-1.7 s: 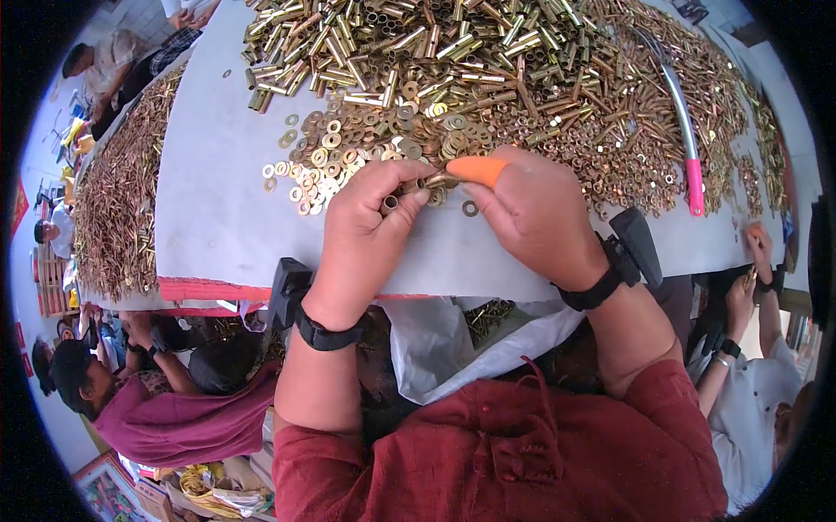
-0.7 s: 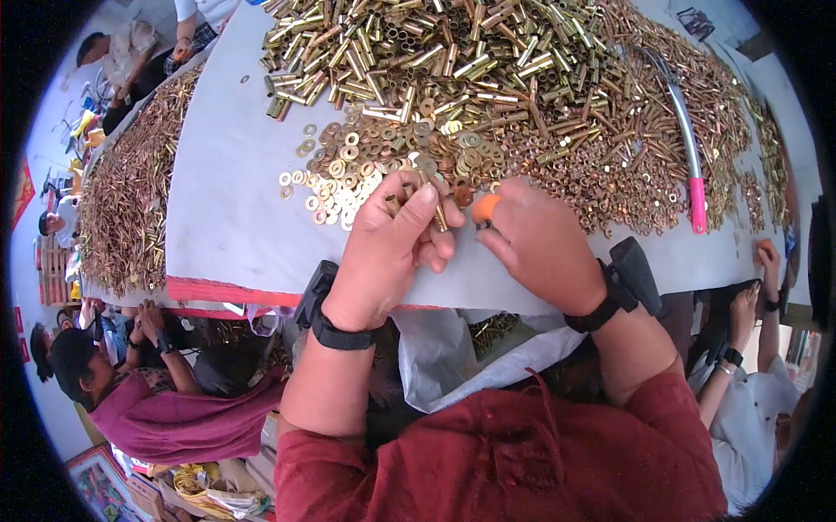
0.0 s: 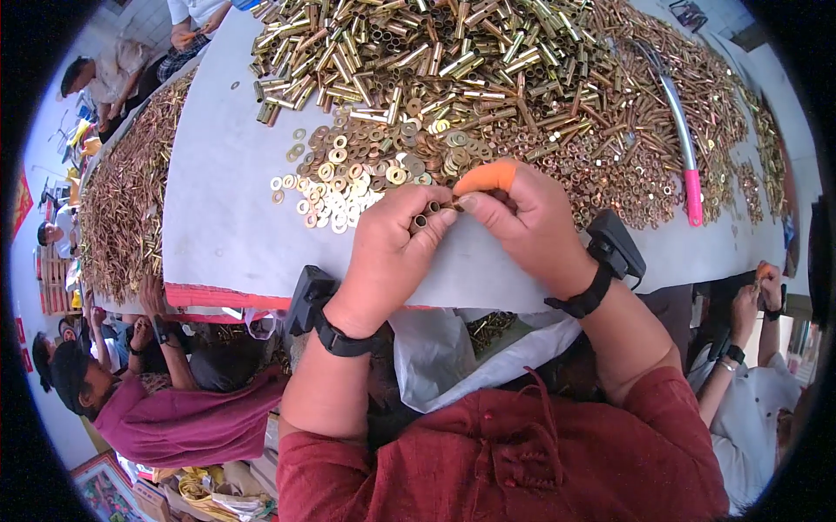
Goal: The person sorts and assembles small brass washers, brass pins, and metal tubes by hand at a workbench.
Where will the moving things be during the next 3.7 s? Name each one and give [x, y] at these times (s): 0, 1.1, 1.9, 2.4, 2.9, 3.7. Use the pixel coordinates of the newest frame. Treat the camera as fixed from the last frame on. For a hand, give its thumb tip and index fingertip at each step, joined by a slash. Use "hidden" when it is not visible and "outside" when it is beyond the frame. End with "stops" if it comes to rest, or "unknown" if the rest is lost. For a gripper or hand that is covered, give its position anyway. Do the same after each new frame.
bunch of brass tubes: [426, 215] hidden hidden [410, 191] [414, 202] [431, 223]
brass anchor bolt: [449, 205] [468, 206] [471, 204] hidden hidden [476, 274]
left hand: [449, 220]/[446, 200] [467, 215]/[461, 204] [466, 209]/[460, 199] [437, 194]/[440, 188] [442, 202]/[442, 196] [459, 230]/[467, 215]
right hand: [469, 200]/[470, 178] [494, 206]/[487, 187] [487, 190]/[492, 198] [486, 178]/[472, 180] [484, 189]/[464, 183] [540, 157]/[538, 139]

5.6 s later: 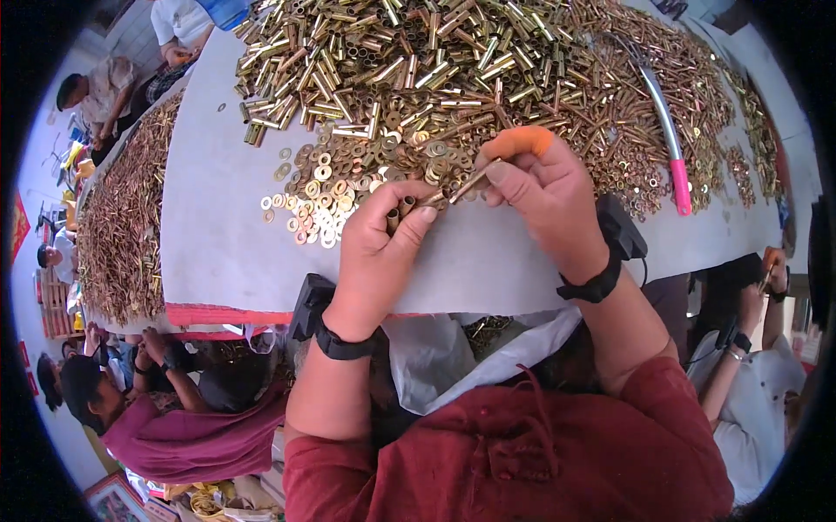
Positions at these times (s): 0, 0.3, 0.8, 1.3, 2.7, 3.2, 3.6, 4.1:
bunch of brass tubes: [402, 209] [384, 214] [382, 225] [382, 227] [409, 220] [410, 216] [396, 208] [400, 221]
brass anchor bolt: [472, 181] [446, 214] [434, 215] [425, 220] [436, 202] [439, 202] hidden hidden
left hand: [431, 214]/[430, 199] [417, 211]/[412, 192] [412, 227]/[409, 208] [418, 232]/[416, 214] [440, 217]/[433, 201] [435, 218]/[434, 207] [427, 208]/[427, 200] [425, 218]/[423, 212]
right hand: [491, 168]/[485, 149] [461, 215]/[454, 191] [465, 220]/[452, 191] [457, 227]/[439, 184] [478, 179]/[470, 166] [459, 202]/[450, 183] [499, 182]/[501, 174] [474, 203]/[478, 194]

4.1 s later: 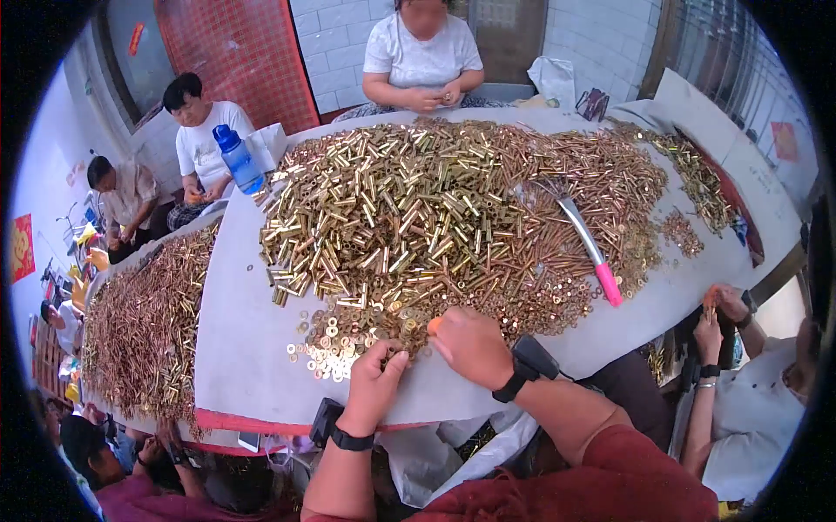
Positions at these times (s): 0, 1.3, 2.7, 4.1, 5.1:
bunch of brass tubes: [388, 358] hidden [390, 351] [387, 339] hidden
brass anchor bolt: hidden [421, 342] [411, 342] [426, 359] hidden
left hand: [405, 355]/[404, 351] [423, 350]/[416, 346] [407, 351]/[408, 350] [381, 336]/[393, 329] [408, 328]/[405, 321]
right hand: [439, 341]/[441, 334] [437, 340]/[434, 333] [423, 331]/[420, 338] [423, 353]/[411, 335] [436, 340]/[428, 309]

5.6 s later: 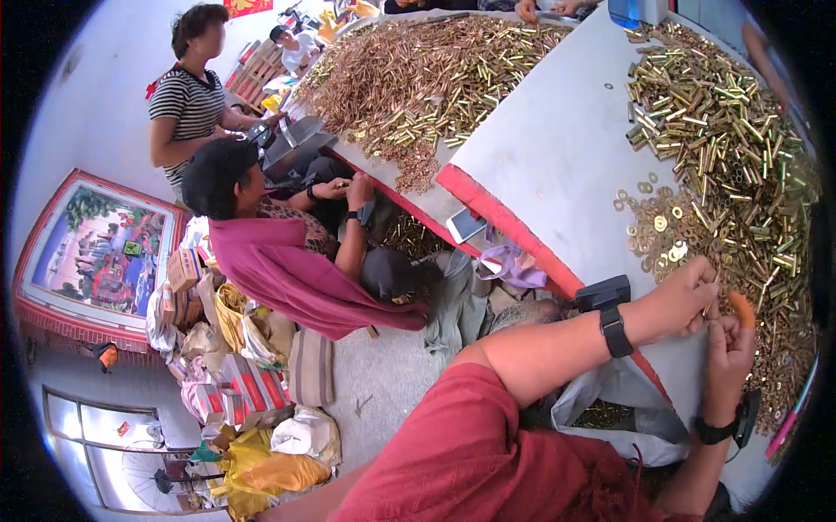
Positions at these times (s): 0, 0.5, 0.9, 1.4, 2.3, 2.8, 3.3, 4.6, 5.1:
left hand: [716, 287]/[711, 289] [714, 298]/[713, 295] [715, 302]/[713, 298] [715, 307]/[713, 304] [711, 321]/[709, 311] [698, 321]/[698, 312] stops
right hand: [717, 326]/[737, 291] [721, 319]/[730, 305] [724, 321]/[730, 312] [725, 325]/[730, 316] [726, 323]/[731, 305] [717, 322]/[723, 303] [716, 339]/[722, 327] [711, 334]/[720, 315] [714, 333]/[722, 318]

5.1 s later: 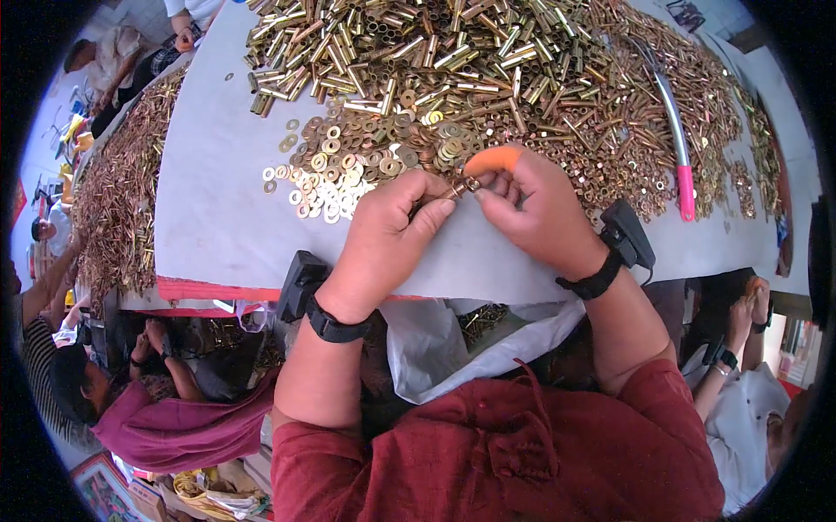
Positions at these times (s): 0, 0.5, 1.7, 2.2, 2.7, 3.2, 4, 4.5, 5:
brass anchor bolt: [457, 191] [458, 193] [479, 192] [476, 189] [482, 185] [483, 181] [486, 181] stops
left hand: [448, 208]/[443, 201] [449, 208]/[444, 201] [472, 208]/[464, 194] [467, 207]/[458, 195] [471, 206]/[459, 193] stops
right hand: [484, 196]/[480, 174] [470, 199]/[469, 181] [495, 192]/[489, 182] [490, 181]/[490, 175] [500, 180]/[496, 172] [502, 178]/[493, 162] stops

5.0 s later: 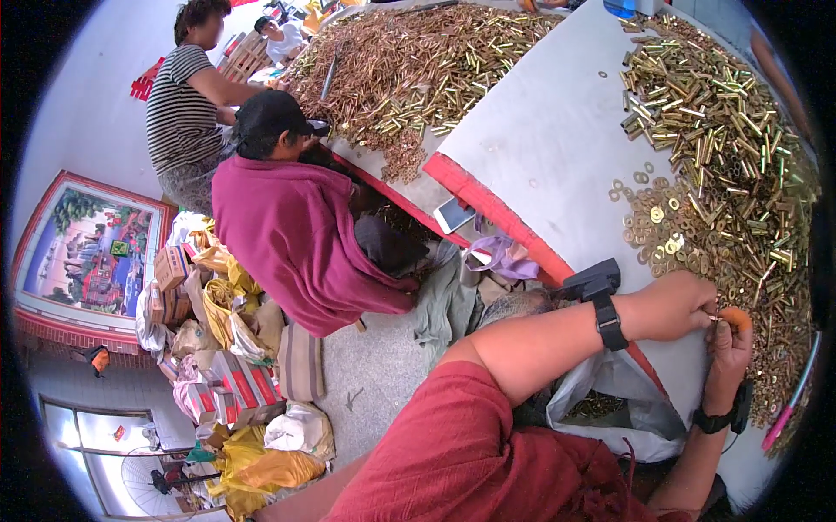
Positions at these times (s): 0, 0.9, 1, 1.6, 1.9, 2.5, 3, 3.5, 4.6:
brass anchor bolt: [715, 318] [716, 310] [716, 310] [709, 313] [705, 315] [701, 312] [703, 321] [653, 363] hidden
left hand: [703, 325]/[701, 312] [706, 318]/[704, 304] [706, 317]/[704, 303] [706, 312]/[704, 301] [698, 320]/[695, 311] [695, 319]/[693, 308] [695, 329]/[694, 316] [690, 276]/[708, 257] [691, 300]/[693, 287]
right hand: [717, 324]/[719, 308] [724, 321]/[722, 310] [724, 321]/[723, 310] [724, 319]/[725, 304] [709, 323]/[714, 307] [703, 319]/[707, 307] [707, 327]/[709, 321] [659, 368]/[662, 355] [748, 308]/[752, 290]

